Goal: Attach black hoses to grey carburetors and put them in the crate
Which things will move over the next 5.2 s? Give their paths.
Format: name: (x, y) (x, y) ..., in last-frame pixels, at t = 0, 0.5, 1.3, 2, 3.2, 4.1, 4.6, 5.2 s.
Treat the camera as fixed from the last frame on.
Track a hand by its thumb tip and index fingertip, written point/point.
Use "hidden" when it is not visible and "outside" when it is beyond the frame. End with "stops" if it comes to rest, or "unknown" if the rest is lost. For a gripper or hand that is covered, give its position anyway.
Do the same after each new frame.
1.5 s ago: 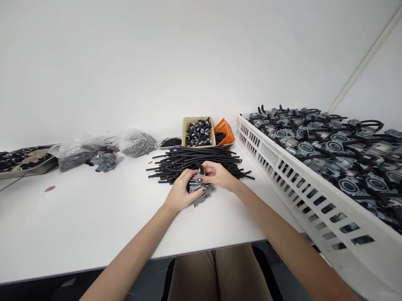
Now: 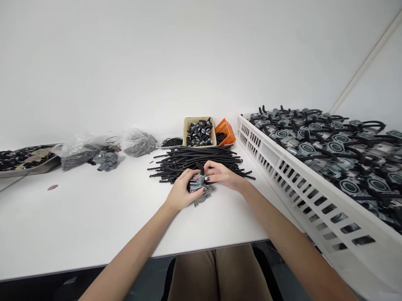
left hand: (203, 187)/(202, 173) (203, 188)/(202, 174) (204, 190)/(203, 175) (204, 189)/(204, 174) (202, 186)/(202, 174) (203, 187)/(201, 174) (203, 187)/(201, 172) (186, 183)/(207, 180)
right hand: (205, 179)/(201, 172) (206, 177)/(204, 173) (202, 182)/(195, 178) (201, 179)/(196, 179) (202, 170)/(200, 170) (201, 170)/(199, 172) (199, 181)/(196, 176) (197, 181)/(192, 177)

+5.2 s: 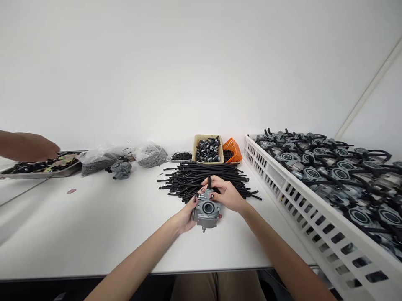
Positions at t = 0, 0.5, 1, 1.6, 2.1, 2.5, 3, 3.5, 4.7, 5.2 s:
grey carburetor: (207, 211) (173, 179) (177, 172) (180, 173) (181, 175) (181, 175) (182, 176) (181, 177) (187, 181) (191, 186)
long black hose: hidden (213, 172) (239, 144) (227, 166) (223, 180) (225, 181) (225, 184) (229, 194) (206, 167) (202, 188)
left hand: (197, 197)/(215, 196) (161, 172)/(172, 171) (172, 166)/(171, 163) (183, 175)/(174, 164) (185, 177)/(174, 165) (184, 176)/(175, 166) (183, 175)/(175, 169) (181, 174)/(176, 171) (175, 176)/(182, 169) (174, 172)/(189, 172)
right hand: (207, 196)/(202, 193) (226, 173)/(222, 174) (240, 153)/(238, 150) (227, 162)/(225, 161) (200, 183)/(201, 184) (199, 184)/(204, 188) (199, 183)/(204, 189) (197, 187)/(200, 190) (199, 187)/(207, 181) (198, 194)/(198, 168)

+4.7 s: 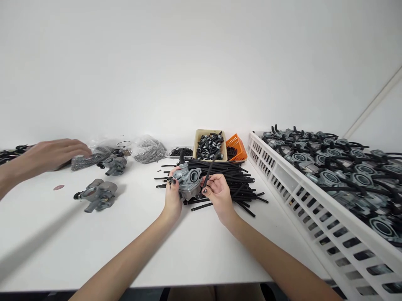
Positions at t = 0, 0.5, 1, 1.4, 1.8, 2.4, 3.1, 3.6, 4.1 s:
grey carburetor: (188, 181) (192, 187) (194, 192) (196, 190) (191, 179) (185, 174) (186, 176) (193, 178) (198, 189)
long black hose: (210, 166) (206, 190) (201, 209) (181, 187) (194, 187) (193, 186) (194, 180) (196, 182) (197, 196)
left hand: (175, 176)/(182, 168) (174, 172)/(190, 171) (183, 175)/(191, 179) (181, 173)/(192, 170) (189, 175)/(184, 163) (186, 175)/(177, 163) (187, 175)/(180, 164) (190, 176)/(186, 163) (191, 175)/(196, 168)
right hand: (201, 189)/(211, 181) (201, 198)/(201, 167) (204, 207)/(202, 165) (208, 196)/(206, 163) (211, 179)/(212, 167) (197, 195)/(195, 193) (207, 182)/(204, 186) (203, 187)/(206, 166) (218, 174)/(210, 163)

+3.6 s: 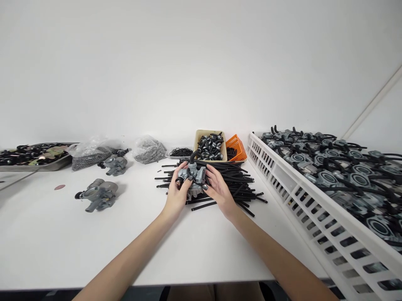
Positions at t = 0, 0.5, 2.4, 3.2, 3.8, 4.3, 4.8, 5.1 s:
grey carburetor: (193, 178) (198, 189) outside (401, 235) outside outside (401, 232) (397, 228)
long black hose: (196, 182) (196, 196) outside hidden hidden hidden hidden hidden
left hand: (190, 176)/(186, 163) (191, 175)/(196, 168) (205, 195)/(205, 172) (210, 200)/(216, 184) (212, 200)/(220, 187) (208, 199)/(215, 186) (213, 201)/(219, 191) (255, 189)/(264, 181)
right hand: (203, 187)/(206, 166) (217, 174)/(210, 163) unknown

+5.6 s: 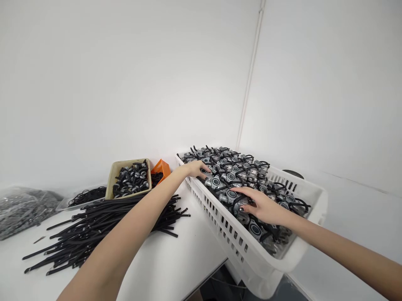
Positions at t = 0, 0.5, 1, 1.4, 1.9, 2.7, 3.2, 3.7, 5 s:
grey carburetor: (242, 205) (241, 205) (242, 205) (242, 206) (242, 206) (242, 205) (243, 205) (242, 205) (241, 192)
left hand: (205, 178)/(211, 172) (204, 172)/(205, 168) (221, 190)/(227, 179) (220, 185)/(222, 177) (221, 185)/(224, 178) (221, 191)/(224, 179) (219, 183)/(225, 181) (221, 186)/(230, 181) (216, 182)/(225, 178)
right hand: (241, 206)/(230, 190) (241, 202)/(229, 189) (241, 204)/(230, 189) (243, 205)/(231, 190) (240, 208)/(230, 189) (243, 211)/(231, 189) (242, 210)/(231, 189) (242, 210)/(231, 190) (250, 200)/(239, 181)

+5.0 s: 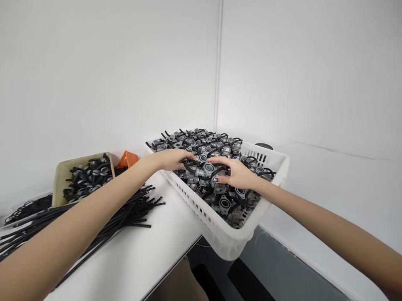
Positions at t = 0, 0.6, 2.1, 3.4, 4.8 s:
grey carburetor: (208, 173) (201, 178) (204, 179) (205, 182) (204, 179)
left hand: (185, 166)/(195, 161) (189, 167)/(196, 161) (184, 178)/(186, 178) (182, 170)/(186, 172) (189, 168)/(190, 161)
right hand: (217, 179)/(206, 162) (206, 186)/(201, 177) (214, 185)/(206, 171) (210, 190)/(200, 172) (209, 188)/(198, 171)

